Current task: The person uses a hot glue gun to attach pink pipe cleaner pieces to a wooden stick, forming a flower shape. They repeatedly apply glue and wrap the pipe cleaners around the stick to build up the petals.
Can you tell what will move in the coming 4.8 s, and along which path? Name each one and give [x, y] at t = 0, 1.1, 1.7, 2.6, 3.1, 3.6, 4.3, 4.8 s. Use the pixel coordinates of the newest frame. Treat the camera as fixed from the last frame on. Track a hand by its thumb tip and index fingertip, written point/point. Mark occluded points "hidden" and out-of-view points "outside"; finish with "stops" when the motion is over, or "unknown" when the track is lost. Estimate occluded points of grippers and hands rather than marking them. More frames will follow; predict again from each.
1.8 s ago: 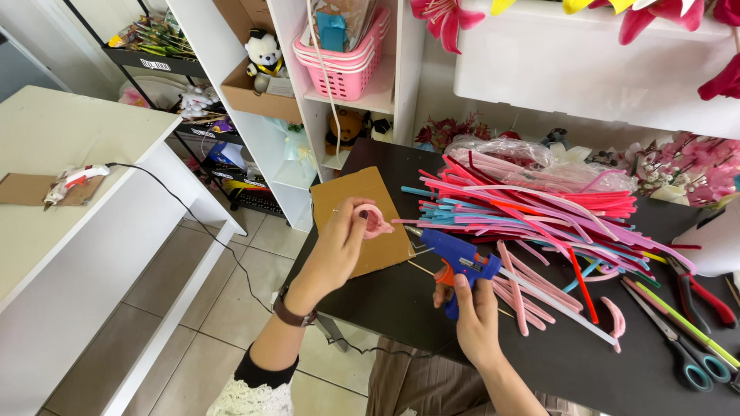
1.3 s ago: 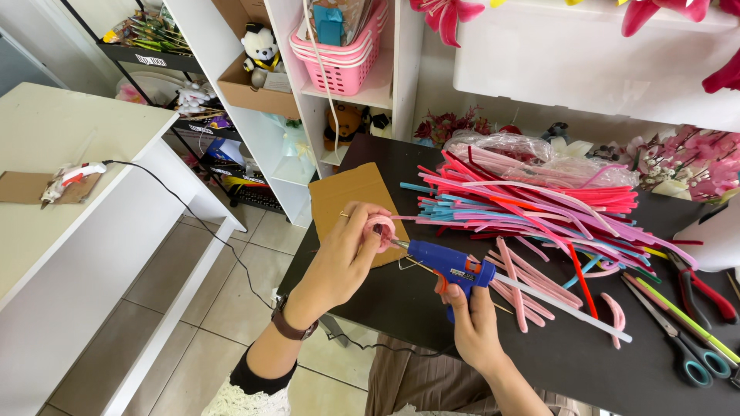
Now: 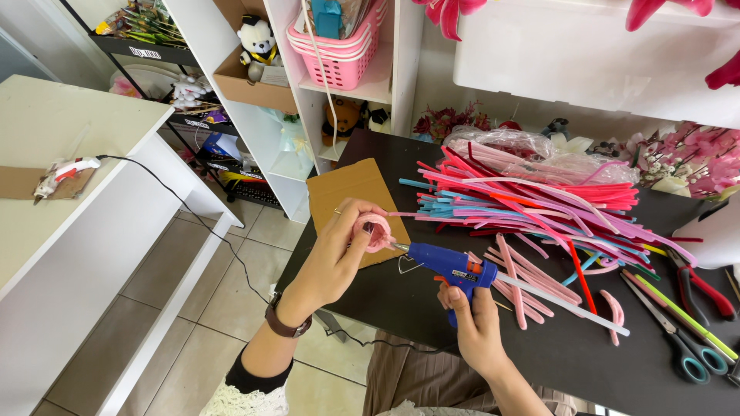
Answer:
blue hot glue gun: [452, 267] [438, 268] [331, 225] [338, 237] stops
pink pipe cleaner flower bud: [373, 232] [312, 213] [177, 273] [279, 259] [282, 263] [365, 275] [399, 280] [399, 280]
thin wooden stick: [502, 305] [502, 305] [502, 305] [436, 278] [405, 235] [399, 229] stops
left hand: [364, 224]/[380, 220] [298, 205]/[318, 199] [157, 275]/[172, 252] [265, 257]/[284, 250] [268, 262]/[287, 252] [355, 266]/[370, 259] [394, 272]/[406, 269] [396, 272]/[410, 272]
right hand: [456, 290]/[454, 300] [440, 287]/[428, 277] [340, 253]/[327, 234] [452, 285]/[452, 283] [424, 244]/[417, 241] [418, 242]/[411, 234] [425, 237]/[415, 234] [424, 233]/[415, 233]

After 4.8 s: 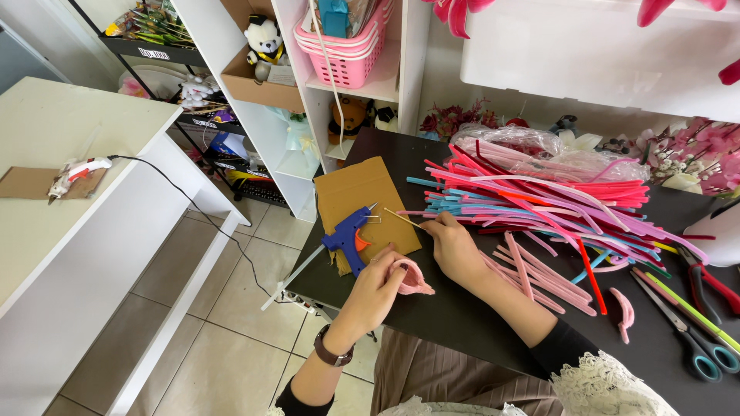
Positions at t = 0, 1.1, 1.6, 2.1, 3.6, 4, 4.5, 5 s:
pink pipe cleaner flower bud: [408, 276] [388, 249] [422, 255] [440, 261] [464, 243] [472, 243] [487, 243] [494, 243]
thin wooden stick: [409, 222] [461, 225] [493, 291] [499, 292] [523, 289] [525, 293] [529, 296] [531, 294]
left hand: [406, 269]/[418, 269] [379, 243]/[396, 229] [415, 248]/[432, 237] [436, 253]/[454, 244] [478, 278]/[473, 234] [489, 271]/[491, 270] [501, 270]/[503, 269] [506, 270]/[509, 269]
right hand: [432, 230]/[423, 230] [476, 246]/[464, 235] [508, 306]/[499, 296] [506, 305]/[496, 295] [520, 301]/[510, 294] [514, 308]/[506, 302] stops

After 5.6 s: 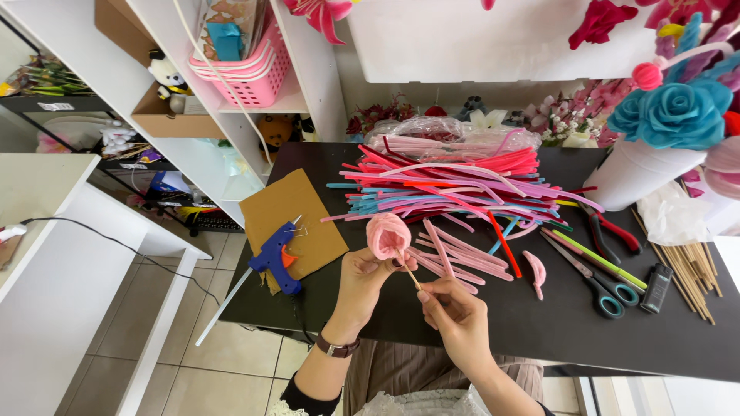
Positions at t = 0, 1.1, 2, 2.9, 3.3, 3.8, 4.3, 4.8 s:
blue hot glue gun: [273, 253] [273, 253] [273, 253] [272, 251] [293, 236] [350, 285] stops
pink pipe cleaner flower bud: [387, 236] [397, 235] [394, 247] [128, 371] [42, 399] [246, 257] [269, 250] [270, 252]
thin wooden stick: [415, 281] [424, 288] [422, 319] [227, 388] [175, 399] [300, 322] [315, 319] [307, 315]
pink pipe cleaner petal: [536, 270] [536, 270] [498, 258] [367, 287] stops
left hand: [403, 258]/[408, 262] [408, 264]/[419, 260] [401, 277]/[411, 270] [171, 386]/[176, 373] [107, 404]/[108, 388] [263, 289]/[274, 275] [282, 281]/[292, 275] [280, 281]/[290, 273]
right hand: [422, 295]/[416, 293] [432, 301]/[427, 302] [495, 261]/[506, 263] [268, 275]/[286, 256] [288, 259]/[288, 249] [350, 309]/[330, 310] [352, 307]/[343, 307] [355, 308]/[346, 304]

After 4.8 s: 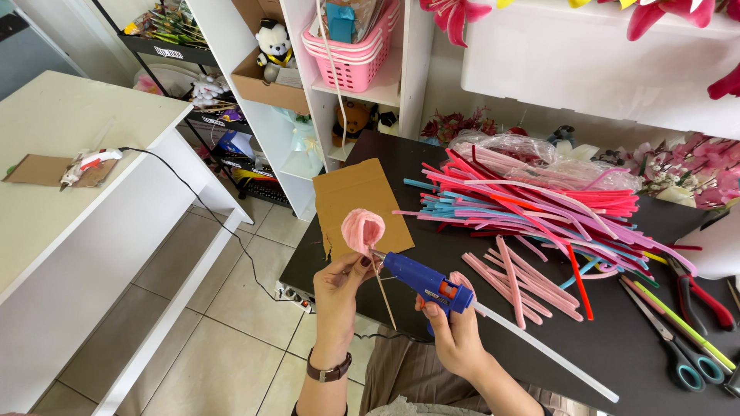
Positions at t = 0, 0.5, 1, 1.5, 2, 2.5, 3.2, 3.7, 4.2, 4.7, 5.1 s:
blue hot glue gun: [427, 284] [425, 288] [422, 268] [353, 227] [357, 231] stops
pink pipe cleaner flower bud: [363, 230] [358, 231] [311, 217] [153, 256] [229, 266] [372, 252] [434, 244] [490, 254] [521, 256] [540, 271] [556, 281]
thin wooden stick: [385, 298] [383, 298] [346, 289] [220, 333] [268, 358] [376, 347] [432, 332] [482, 341] [515, 339] [509, 356] [497, 351]
pink pipe cleaner petal: [460, 282] [460, 282] [460, 282] [460, 282] [460, 282] [460, 282] [524, 294] [571, 302] [601, 303] [614, 316] [602, 302]
left hand: [367, 260]/[375, 255] [365, 259]/[373, 254] [320, 252]/[325, 240] [176, 295]/[175, 279] [242, 311]/[246, 293] [369, 292]/[378, 280] [425, 277]/[434, 271] [476, 284]/[485, 281] [504, 290]/[511, 284] [514, 302]/[522, 301] [519, 306]/[529, 303]
right hand: [434, 304]/[420, 299] [432, 306]/[418, 307] [421, 289]/[419, 317] [365, 251]/[368, 222] [355, 266]/[371, 233] [501, 283]/[494, 282] [513, 299]/[512, 269] [562, 292]/[549, 294] [578, 302]/[574, 289] [594, 331]/[588, 323] [585, 312]/[581, 296]

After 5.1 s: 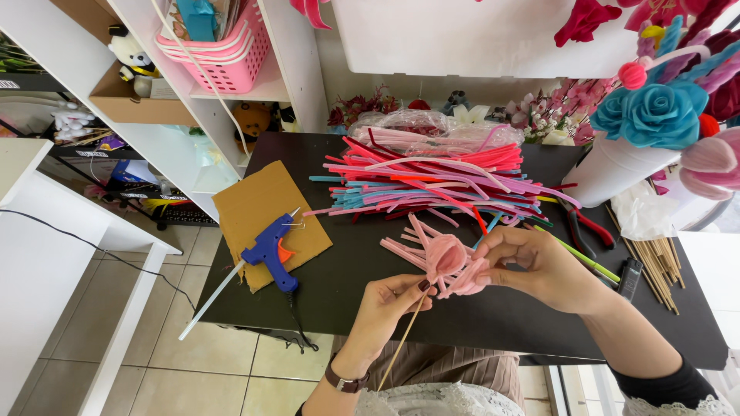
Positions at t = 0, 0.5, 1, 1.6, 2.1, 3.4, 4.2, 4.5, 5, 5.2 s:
pink pipe cleaner flower bud: [445, 257] [451, 257] [427, 245] [387, 233] [355, 254] [361, 250] stops
thin wooden stick: [402, 341] [411, 330] [419, 320] [429, 314] [404, 288] [425, 291] stops
pink pipe cleaner petal: [471, 275] [464, 276] [480, 284] [458, 296] [441, 306] [480, 262] [465, 282] [463, 283] [458, 298] [454, 278]
left hand: [425, 286]/[436, 279] [431, 287]/[439, 284] [418, 279]/[426, 270] [393, 264]/[400, 259] [367, 310]/[375, 299] [448, 298]/[451, 268] [463, 289]/[474, 312] [458, 297]/[475, 313] [456, 290]/[469, 314] [450, 290]/[466, 310]
right hand: [480, 277]/[475, 262] [475, 274]/[473, 264] [483, 272]/[483, 263] [428, 315]/[434, 310] [425, 298]/[426, 304] [490, 251]/[458, 240] [469, 281]/[450, 278] [471, 277]/[453, 267] [460, 287]/[450, 271] [474, 289]/[460, 259]

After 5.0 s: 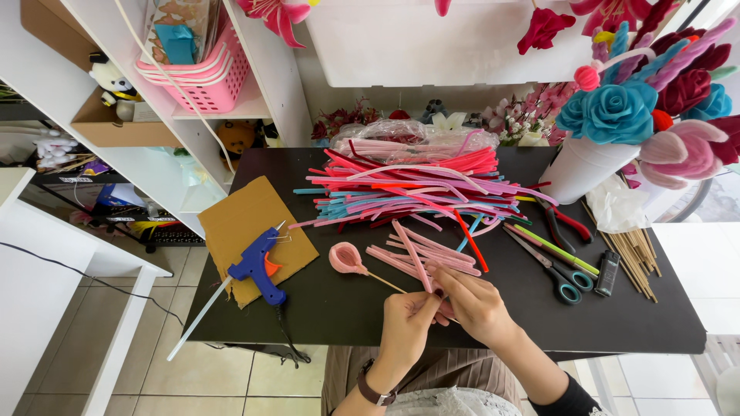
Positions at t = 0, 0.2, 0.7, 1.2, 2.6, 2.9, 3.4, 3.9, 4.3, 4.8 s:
pink pipe cleaner flower bud: [346, 258] [346, 258] [346, 258] [346, 258] [343, 253] [348, 248] [392, 237] [414, 247] [417, 249] [419, 255]
thin wooden stick: [391, 285] [391, 285] [391, 285] [391, 285] [390, 309] [360, 299] [381, 353] [388, 326] [393, 309] [332, 368]
pink pipe cleaner petal: [443, 299] [438, 280] [455, 306] [455, 309] [398, 279] [417, 307] [455, 276] [440, 273] [437, 266] [437, 263]
left hand: [441, 292]/[454, 315] [435, 292]/[451, 311] [449, 315]/[462, 342] [448, 316]/[462, 341] [344, 317]/[341, 301] [383, 294]/[391, 279] [393, 292]/[402, 286] [403, 297]/[401, 260] [408, 301]/[408, 268] [406, 297]/[406, 272]
right hand: [444, 288]/[433, 273] [455, 289]/[441, 260] [469, 298]/[454, 301] [465, 300]/[459, 305] [378, 281]/[387, 291] [392, 297]/[393, 296] [472, 269]/[454, 260] [454, 279]/[447, 257] [448, 272]/[450, 257] [444, 268]/[448, 258]

